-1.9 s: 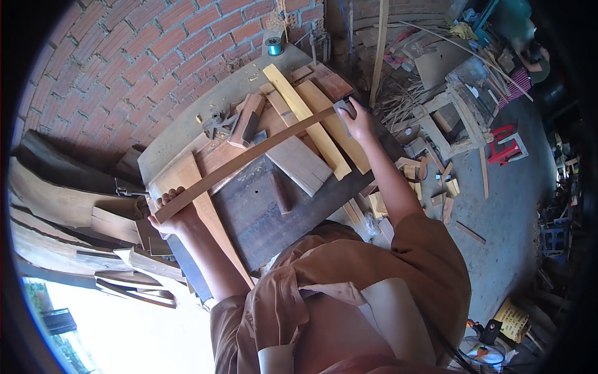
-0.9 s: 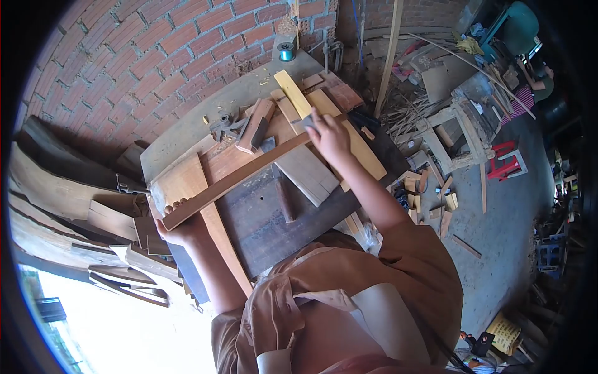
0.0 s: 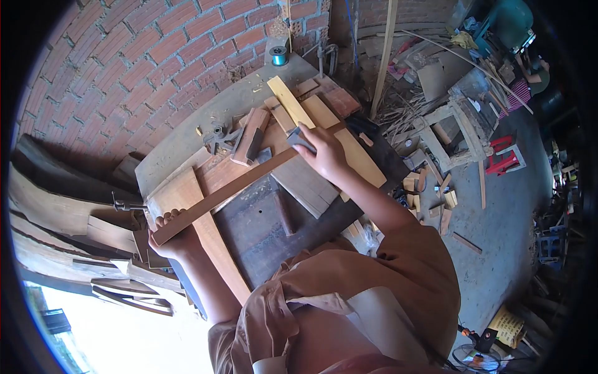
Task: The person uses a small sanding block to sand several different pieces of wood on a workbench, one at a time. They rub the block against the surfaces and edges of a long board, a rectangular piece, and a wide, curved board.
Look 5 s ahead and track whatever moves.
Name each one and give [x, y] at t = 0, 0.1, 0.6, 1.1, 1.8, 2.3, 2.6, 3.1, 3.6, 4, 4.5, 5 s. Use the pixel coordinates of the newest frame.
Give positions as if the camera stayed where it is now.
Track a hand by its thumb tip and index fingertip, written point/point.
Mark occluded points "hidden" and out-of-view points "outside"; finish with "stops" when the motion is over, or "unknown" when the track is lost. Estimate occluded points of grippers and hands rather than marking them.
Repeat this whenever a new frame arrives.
long narrow brown board: [250, 176] [249, 175] [246, 176] [251, 175] [245, 175] [252, 174] [251, 175] [250, 181] [254, 185] [254, 187] [266, 196] [274, 200]
small gray sanding block: [300, 139] [312, 129] [327, 123] [337, 116] [329, 123] [349, 124] [348, 126] [330, 143] [349, 145] [343, 155] stops
left hand: [149, 229]/[161, 227] [147, 224]/[159, 223] [145, 220]/[156, 220] [144, 220]/[155, 213] [141, 214]/[150, 203] [143, 220]/[154, 208] [143, 221]/[156, 214] [140, 222]/[154, 215] [138, 227]/[156, 221] [143, 226]/[164, 221] [171, 244]/[200, 236] [203, 262]/[208, 248]
right hand: [298, 148]/[300, 124] [310, 134]/[315, 115] [324, 125]/[334, 109] [333, 117]/[345, 104] [325, 126]/[335, 109] [345, 124]/[357, 115] [344, 126]/[357, 116] [327, 146]/[334, 128] [344, 145]/[354, 130] [339, 153]/[351, 140] [336, 155]/[348, 142] [336, 147]/[349, 134]

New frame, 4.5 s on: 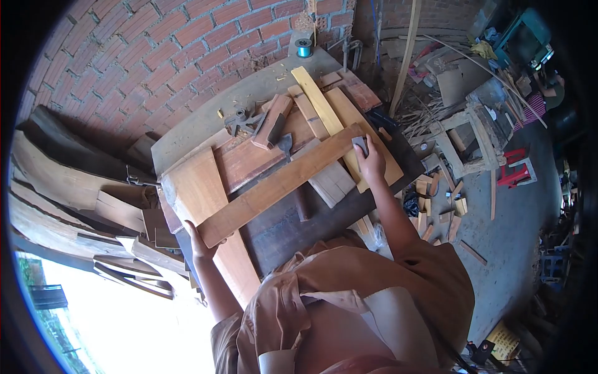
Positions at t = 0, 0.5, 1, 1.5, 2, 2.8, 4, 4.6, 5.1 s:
long narrow brown board: [283, 181] [290, 186] [288, 168] [301, 168] [317, 155] [321, 152] stops
small gray sanding block: [361, 146] [361, 142] [347, 146] [369, 175] [379, 194] [354, 169] stops
rectangular wooden block with sandpaper: [273, 122] [273, 122] [273, 122] [273, 122] [273, 122] [273, 122] [272, 117] [236, 254] [240, 277]
left hand: [183, 220]/[213, 215] [214, 240]/[219, 228] [252, 255]/[259, 236] [296, 243]/[300, 227] [332, 228]/[344, 233] [260, 292]/[257, 288] unknown
right hand: [356, 146]/[368, 134] [356, 138]/[370, 127] [342, 137]/[352, 125] [366, 167]/[369, 158] [379, 185]/[378, 179] [343, 154]/[355, 135] [254, 130]/[266, 106] [238, 276]/[232, 257] [234, 285]/[239, 265]

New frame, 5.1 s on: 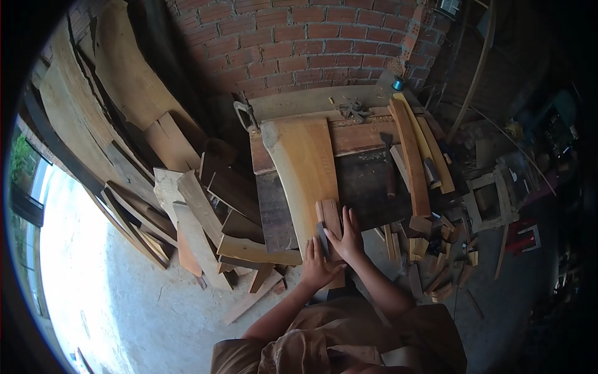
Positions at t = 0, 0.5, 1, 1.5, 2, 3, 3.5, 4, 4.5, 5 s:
rectangular wooden block with sandpaper: [330, 227] [327, 198] [315, 113] [319, 205] [304, 133] [279, 132] [302, 210] [268, 129] [305, 220] [273, 114]
left hand: [341, 267]/[316, 239] [344, 227]/[324, 206] [326, 132]/[306, 121] [334, 236]/[312, 216] [318, 153]/[295, 139] [299, 153]/[273, 139] [328, 240]/[293, 223] [284, 147]/[260, 137] [327, 247]/[294, 232] [289, 131]/[265, 118]
right hand: [326, 232]/[345, 208] [318, 203]/[330, 184] [308, 115]/[317, 104] [311, 212]/[320, 193] [295, 137]/[303, 125] [272, 139]/[279, 123] [295, 220]/[298, 198] [260, 134]/[266, 119] [298, 230]/[300, 207] [266, 117]/[271, 105]

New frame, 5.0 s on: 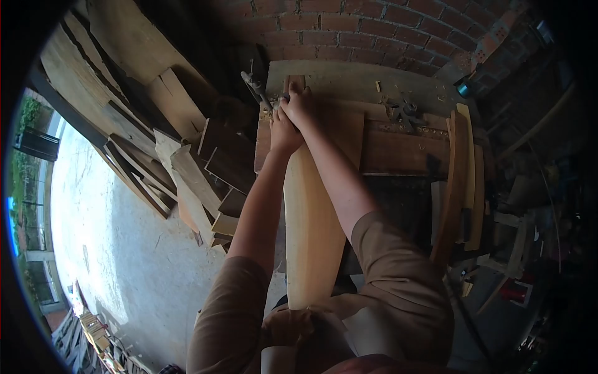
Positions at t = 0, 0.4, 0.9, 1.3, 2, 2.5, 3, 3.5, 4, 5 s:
rectangular wooden block with sandpaper: [294, 95] [313, 247] [314, 114] [319, 244] [329, 207] [342, 115] [339, 248] [365, 103] [341, 239] [331, 230]
left hand: [310, 125]/[281, 100] [322, 285]/[295, 257] [323, 156]/[296, 122] [330, 282]/[303, 253] [337, 254]/[312, 217] [357, 152]/[329, 121] [340, 288]/[321, 260] [369, 140]/[348, 105] [347, 283]/[325, 250] [339, 272]/[316, 241]
right hand: [282, 99]/[293, 81] [299, 258]/[311, 237] [301, 118]/[317, 101] [306, 254]/[320, 234] [315, 214]/[332, 194] [330, 120]/[342, 104] [326, 259]/[343, 238] [351, 106]/[367, 93] [327, 248]/[344, 227] [319, 238]/[332, 217]

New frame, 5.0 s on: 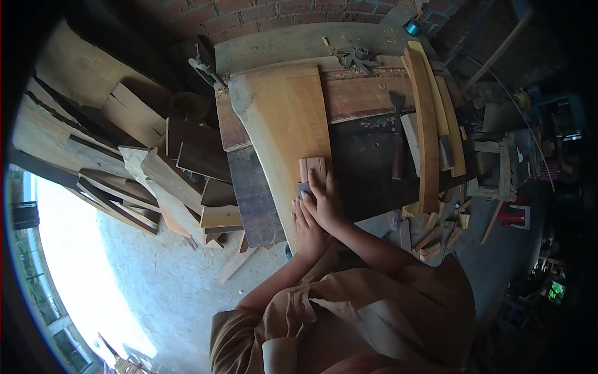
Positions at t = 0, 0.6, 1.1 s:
rectangular wooden block with sandpaper: [314, 183] [301, 133] [287, 116]
left hand: [335, 225]/[302, 199] [321, 175]/[288, 149] [315, 155]/[276, 130]
right hand: [305, 195]/[311, 170] [291, 143]/[297, 119] [279, 123]/[283, 101]

